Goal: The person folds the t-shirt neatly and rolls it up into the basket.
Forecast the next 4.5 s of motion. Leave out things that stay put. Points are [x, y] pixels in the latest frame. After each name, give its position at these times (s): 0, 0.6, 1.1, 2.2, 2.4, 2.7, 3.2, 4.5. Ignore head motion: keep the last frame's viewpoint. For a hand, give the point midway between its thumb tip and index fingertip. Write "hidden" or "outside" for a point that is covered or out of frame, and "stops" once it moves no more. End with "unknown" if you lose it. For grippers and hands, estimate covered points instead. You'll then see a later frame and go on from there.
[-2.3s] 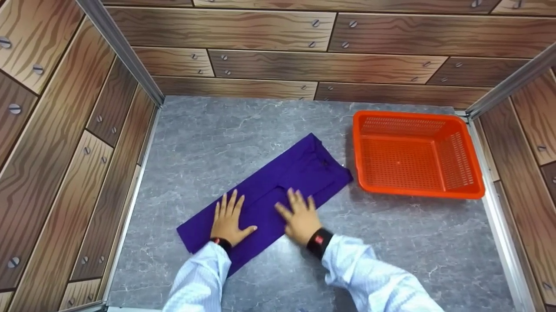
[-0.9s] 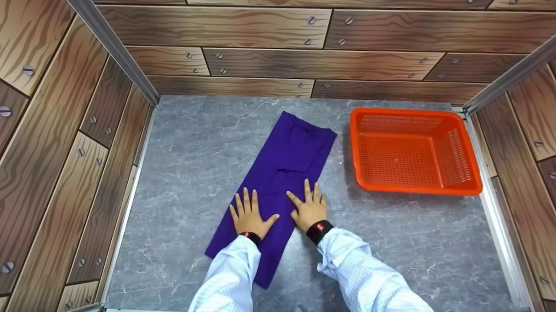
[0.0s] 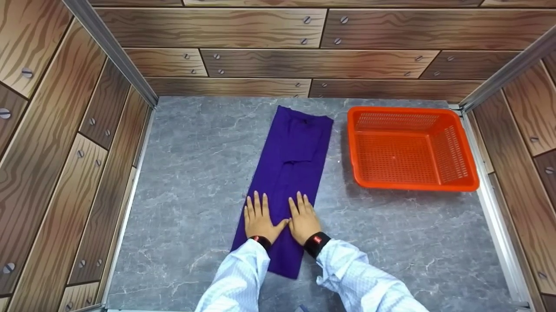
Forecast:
purple t-shirt: [286, 182] [295, 181] [296, 180] [295, 176] [295, 177] [295, 178] [294, 188] [293, 162]
right hand: [298, 210] [313, 206] [312, 222] [335, 210] [329, 223] [330, 235] [330, 259] [332, 183]

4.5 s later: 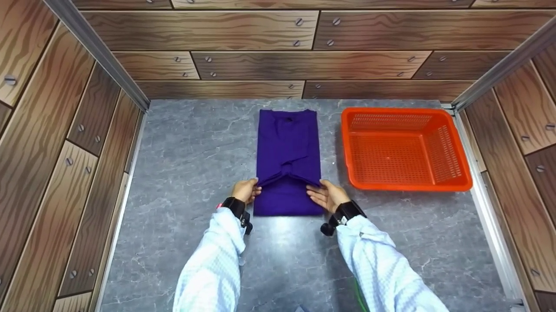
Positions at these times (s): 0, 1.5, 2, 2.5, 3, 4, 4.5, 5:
purple t-shirt: [288, 165] [291, 181] [289, 184] [291, 190] [290, 197] [291, 196] [291, 194] [291, 192]
left hand: [267, 184] [268, 234] [283, 219] [287, 227] [288, 247] [274, 246] [270, 236] [270, 207]
right hand: [327, 185] [333, 232] [318, 214] [312, 229] [311, 248] [332, 242] [336, 236] [335, 212]

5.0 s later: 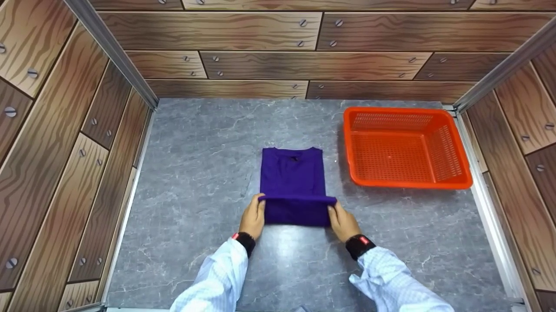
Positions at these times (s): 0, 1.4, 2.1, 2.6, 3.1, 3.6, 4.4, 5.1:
purple t-shirt: [294, 187] [293, 195] [293, 194] [293, 198] [294, 205] [294, 205] [294, 200] [296, 208]
left hand: [273, 201] [270, 205] [288, 208] [289, 214] [291, 227] [283, 237] [277, 229] [277, 210]
right hand: [336, 208] [332, 205] [314, 206] [315, 212] [316, 220] [314, 238] [323, 225] [330, 205]

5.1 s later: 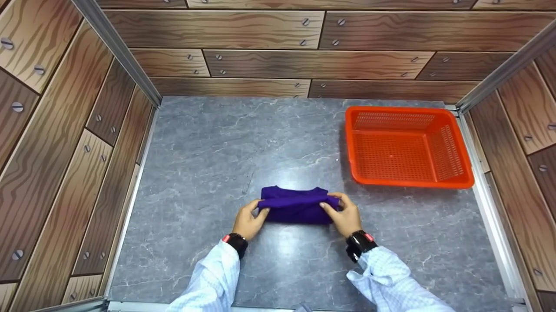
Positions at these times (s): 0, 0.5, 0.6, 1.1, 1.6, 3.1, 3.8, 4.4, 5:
purple t-shirt: [297, 205] [296, 202] [296, 200] [294, 201] [294, 201] [294, 202] [293, 197] [302, 168] [332, 154]
left hand: [278, 207] [274, 203] [272, 206] [271, 204] [269, 200] [270, 206] [272, 199] [277, 172] [303, 156]
right hand: [331, 203] [336, 203] [336, 200] [334, 196] [337, 192] [331, 209] [332, 196] [343, 170] [374, 161]

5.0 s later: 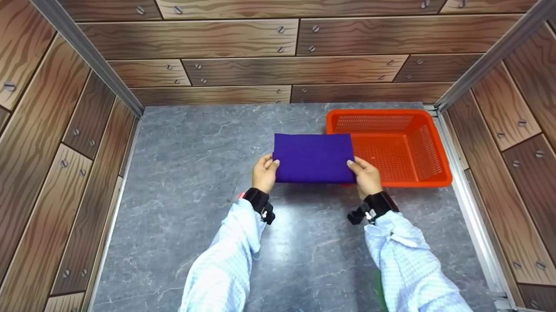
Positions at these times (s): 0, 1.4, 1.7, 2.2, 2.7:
purple t-shirt: [314, 159] [370, 154] [373, 154] [373, 157] [370, 157]
left hand: [285, 162] [340, 155] [346, 155] [357, 159] [360, 162]
right hand: [355, 163] [408, 158] [410, 158] [409, 159] [404, 159]

